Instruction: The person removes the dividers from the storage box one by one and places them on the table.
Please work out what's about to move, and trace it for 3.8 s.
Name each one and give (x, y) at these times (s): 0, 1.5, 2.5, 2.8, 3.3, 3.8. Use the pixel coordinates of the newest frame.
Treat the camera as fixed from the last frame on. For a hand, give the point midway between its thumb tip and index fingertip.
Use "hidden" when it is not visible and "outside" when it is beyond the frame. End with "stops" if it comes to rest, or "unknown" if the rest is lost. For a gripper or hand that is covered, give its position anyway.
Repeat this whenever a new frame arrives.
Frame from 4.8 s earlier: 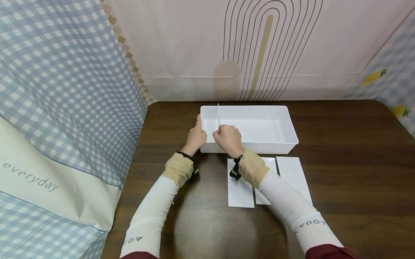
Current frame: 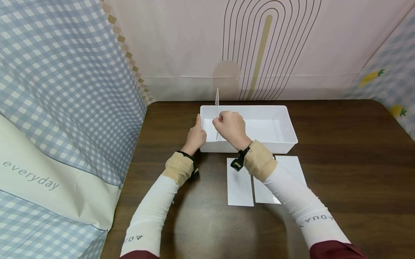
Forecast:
white plastic divider: (217, 113) (225, 117) (231, 125) (233, 127) (239, 131) (246, 137)
right hand: (223, 122) (237, 127) (245, 135) (248, 139) (255, 144) (263, 149)

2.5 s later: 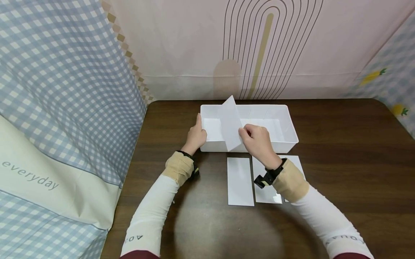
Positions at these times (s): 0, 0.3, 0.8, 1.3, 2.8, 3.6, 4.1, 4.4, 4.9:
white plastic divider: (231, 124) (233, 126) (239, 131) (247, 136) (258, 146) (270, 149) (279, 149) (283, 149) (288, 148)
right hand: (246, 134) (249, 138) (256, 143) (264, 149) (276, 158) (286, 160) (294, 161) (299, 162) (305, 163)

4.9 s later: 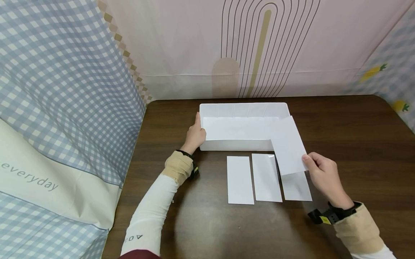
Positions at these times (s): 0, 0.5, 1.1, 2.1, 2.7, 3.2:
white plastic divider: (288, 146) (297, 145) (306, 145) (319, 148) (321, 156) (323, 162)
right hand: (305, 160) (316, 161) (324, 160) (338, 165) (342, 169) (342, 173)

